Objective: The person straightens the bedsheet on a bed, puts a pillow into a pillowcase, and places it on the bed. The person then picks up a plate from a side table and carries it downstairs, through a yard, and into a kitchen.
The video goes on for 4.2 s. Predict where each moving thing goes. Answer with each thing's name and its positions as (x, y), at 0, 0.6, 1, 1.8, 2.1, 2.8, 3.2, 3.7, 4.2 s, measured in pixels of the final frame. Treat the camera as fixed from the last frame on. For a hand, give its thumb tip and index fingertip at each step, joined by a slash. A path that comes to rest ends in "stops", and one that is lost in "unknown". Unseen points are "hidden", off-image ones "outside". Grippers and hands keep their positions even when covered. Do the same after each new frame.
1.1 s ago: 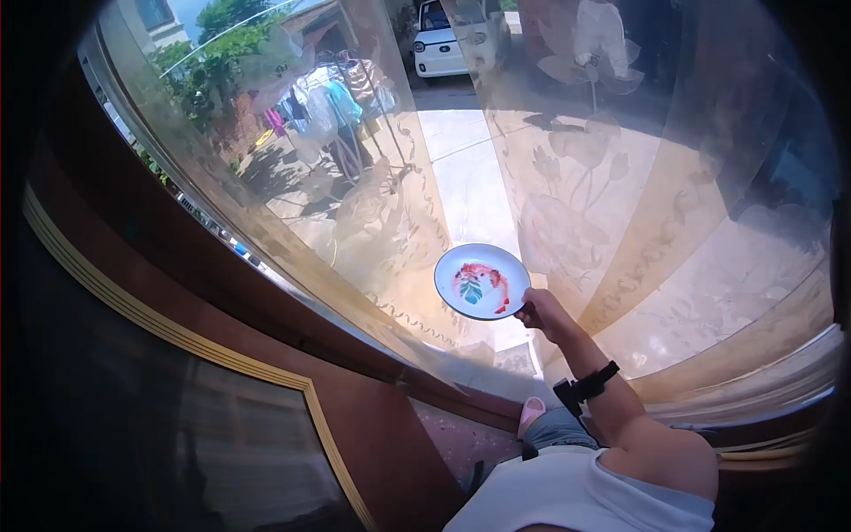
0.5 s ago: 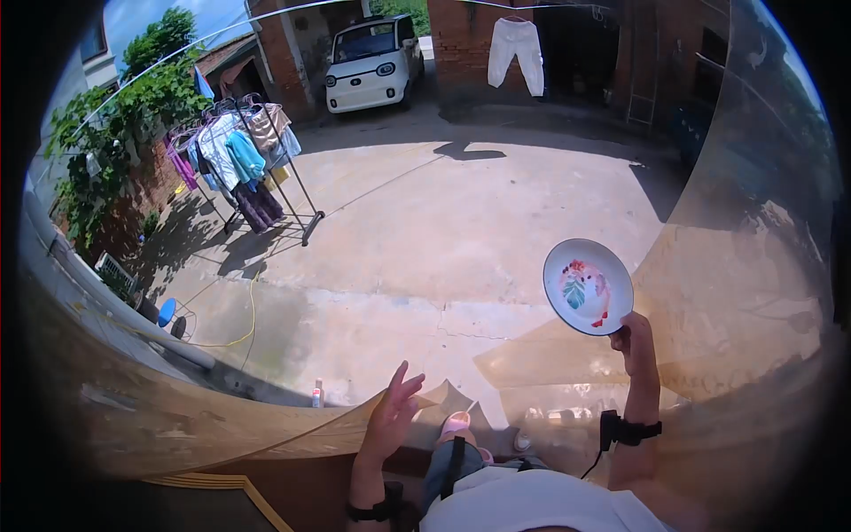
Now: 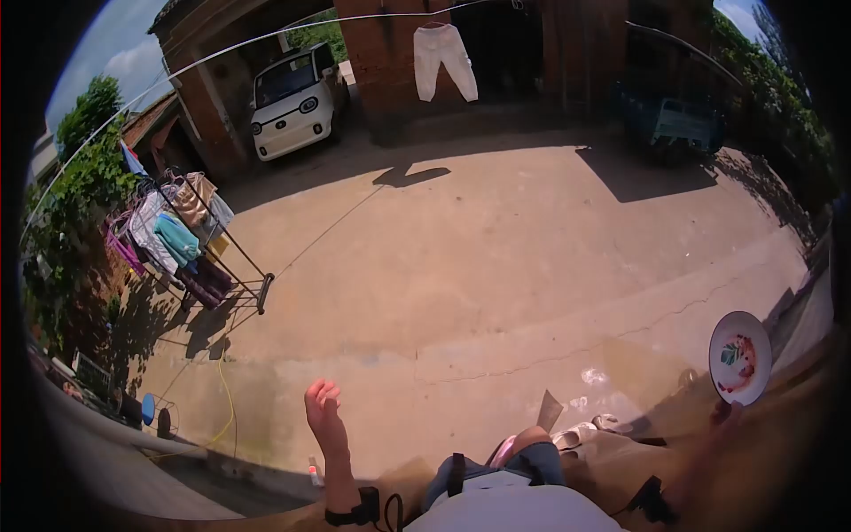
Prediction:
white plate with leaf pattern and red stains: (739, 358) (742, 342) (714, 271) (738, 191) (727, 171) (736, 142) (740, 137) (757, 144) (750, 127)
sheer beige curtain panel: (731, 446) (766, 404) (786, 356) hidden hidden hidden hidden hidden hidden
left hand: (331, 395)/(321, 380) (600, 282)/(600, 283) (625, 239)/(624, 242) (722, 174)/(720, 181) (717, 153)/(717, 163) (732, 137)/(731, 140) (734, 131)/(734, 133) (754, 138)/(754, 141) (746, 122)/(745, 124)
right hand: (738, 399)/(731, 396) (741, 370)/(735, 369) (724, 294)/(718, 294) (747, 203)/(743, 203) (736, 182)/(734, 183) (744, 149)/(742, 151) (746, 142)/(744, 143) (762, 149)/(761, 149) (755, 130)/(754, 131)

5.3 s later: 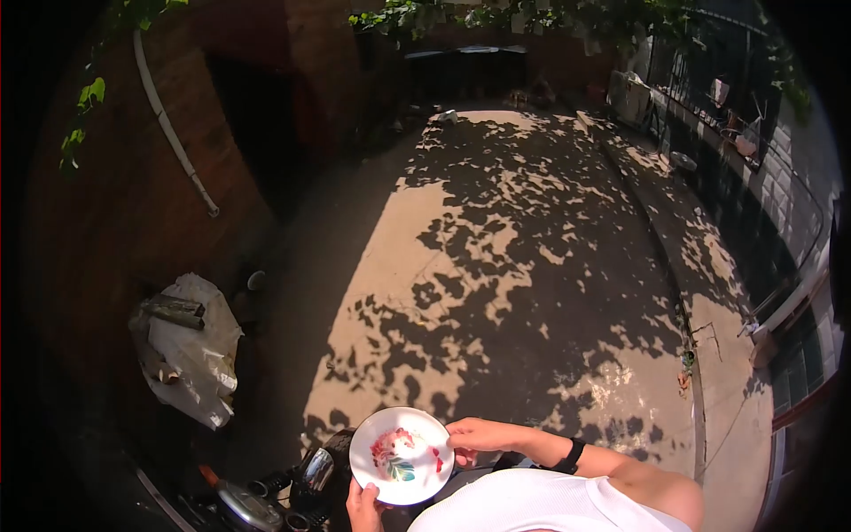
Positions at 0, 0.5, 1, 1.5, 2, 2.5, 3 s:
white plate with leaf pattern and red stains: (402, 455) (377, 232) (296, 184) (308, 136) (281, 129) (271, 122) (252, 121)
left hand: (370, 477)/(367, 459) (349, 245)/(352, 240) (283, 201)/(284, 203) (294, 140)/(297, 142) (274, 135)/(275, 138) (262, 127)/(263, 130) (246, 123)/(245, 127)
right hand: (449, 441)/(449, 451) (408, 224)/(407, 235) (313, 165)/(319, 171) (323, 131)/(321, 136) (292, 119)/(293, 122) (281, 116)/(280, 117) (260, 115)/(260, 117)

